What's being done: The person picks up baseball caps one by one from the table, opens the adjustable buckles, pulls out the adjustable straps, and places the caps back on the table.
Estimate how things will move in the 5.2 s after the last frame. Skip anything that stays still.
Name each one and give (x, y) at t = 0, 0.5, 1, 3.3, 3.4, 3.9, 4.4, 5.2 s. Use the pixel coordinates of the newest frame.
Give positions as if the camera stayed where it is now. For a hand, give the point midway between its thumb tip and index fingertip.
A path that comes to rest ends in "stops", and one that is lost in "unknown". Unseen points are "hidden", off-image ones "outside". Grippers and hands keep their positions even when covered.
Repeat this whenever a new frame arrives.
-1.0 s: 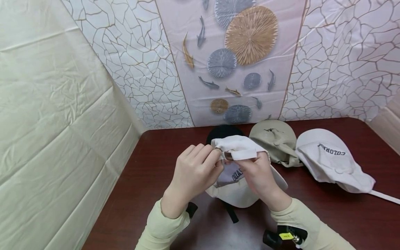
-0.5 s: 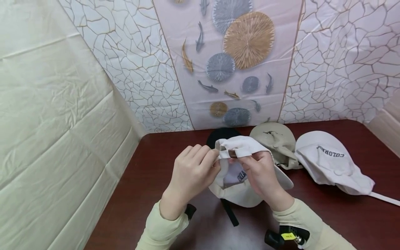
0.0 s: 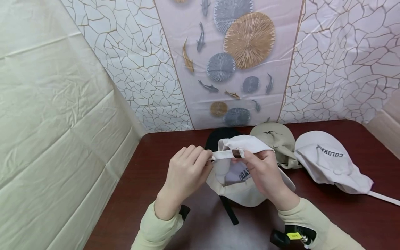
white baseball cap: (245, 168) (245, 169) (246, 169) (258, 199) (246, 194) (190, 202) (179, 200) (183, 193)
left hand: (212, 155) (226, 158) (207, 157) (223, 195) (212, 191) (163, 201) (158, 200) (166, 208)
right hand: (242, 145) (238, 150) (249, 149) (286, 204) (277, 199) (214, 192) (201, 188) (204, 200)

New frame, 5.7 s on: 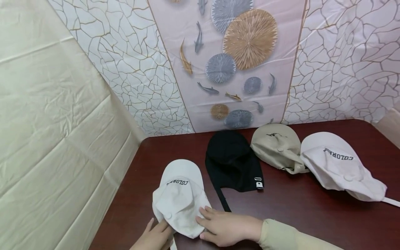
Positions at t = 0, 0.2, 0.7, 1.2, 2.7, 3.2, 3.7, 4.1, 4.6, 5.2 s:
white baseball cap: (181, 199) (181, 191) (180, 170) (179, 160) stops
right hand: (201, 227) (200, 219) (197, 192) (193, 181) (198, 173) (260, 151) (298, 143) (292, 156) (292, 163) (294, 169)

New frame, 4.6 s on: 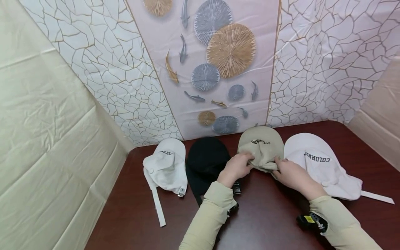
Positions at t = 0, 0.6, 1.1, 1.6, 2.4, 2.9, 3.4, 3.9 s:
beige baseball cap: (261, 149) (262, 150) (269, 156) (276, 154) (279, 151) (272, 144) (268, 143) (264, 139)
left hand: (257, 161) (259, 164) (257, 152) (262, 145) (274, 151) (267, 145) (264, 143) (263, 142)
right hand: (276, 163) (278, 169) (282, 154) (287, 141) (290, 139) (301, 134) (274, 158) (277, 145)

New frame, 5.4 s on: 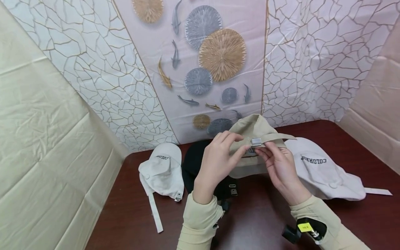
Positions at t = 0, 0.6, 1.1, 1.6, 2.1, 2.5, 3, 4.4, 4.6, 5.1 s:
beige baseball cap: (252, 143) (252, 142) (249, 144) (251, 144) (254, 145) (256, 145) (251, 150) (255, 154) (253, 154) (251, 156)
left hand: (251, 144) (256, 150) (252, 156) (247, 154) (249, 154) (258, 155) (246, 162) (242, 168) stops
right hand: (266, 139) (265, 142) (262, 148) (263, 146) (263, 148) (265, 149) (258, 161) (265, 159) (262, 161) (259, 166)

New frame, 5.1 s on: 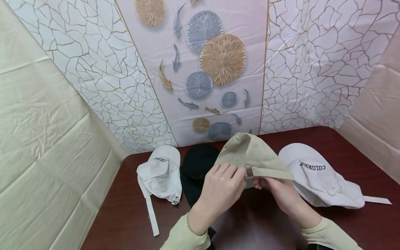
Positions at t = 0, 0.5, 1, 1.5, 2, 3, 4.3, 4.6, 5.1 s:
beige baseball cap: (250, 160) (250, 160) (251, 159) (248, 159) (252, 157) (251, 157) (252, 160) (252, 160) (258, 157)
right hand: (258, 171) (259, 170) (259, 168) (254, 171) (260, 167) (259, 168) (258, 173) (257, 174) (267, 172)

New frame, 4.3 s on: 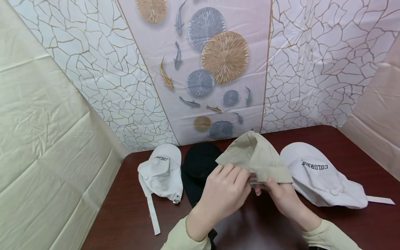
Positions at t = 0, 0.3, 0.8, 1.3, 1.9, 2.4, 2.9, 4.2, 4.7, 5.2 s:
beige baseball cap: (254, 159) (254, 159) (260, 157) (258, 158) (263, 199) (269, 218) (270, 217) (276, 182) (266, 167) (255, 161)
black baseball cap: (199, 168) (199, 168) (199, 168) (199, 168) (199, 168) (199, 168) (199, 168) (211, 165) (203, 169) (202, 169)
pale pink baseball cap: (321, 175) (321, 175) (321, 175) (321, 175) (321, 175) (321, 175) (321, 175) (324, 159) stops
left hand: (247, 176) (249, 176) (242, 172) (245, 175) (248, 240) outside (251, 249) (245, 195) (217, 200) (217, 201)
right hand: (261, 172) (260, 173) (269, 172) (268, 176) (294, 221) outside (326, 236) (295, 180) (279, 169) (269, 163)

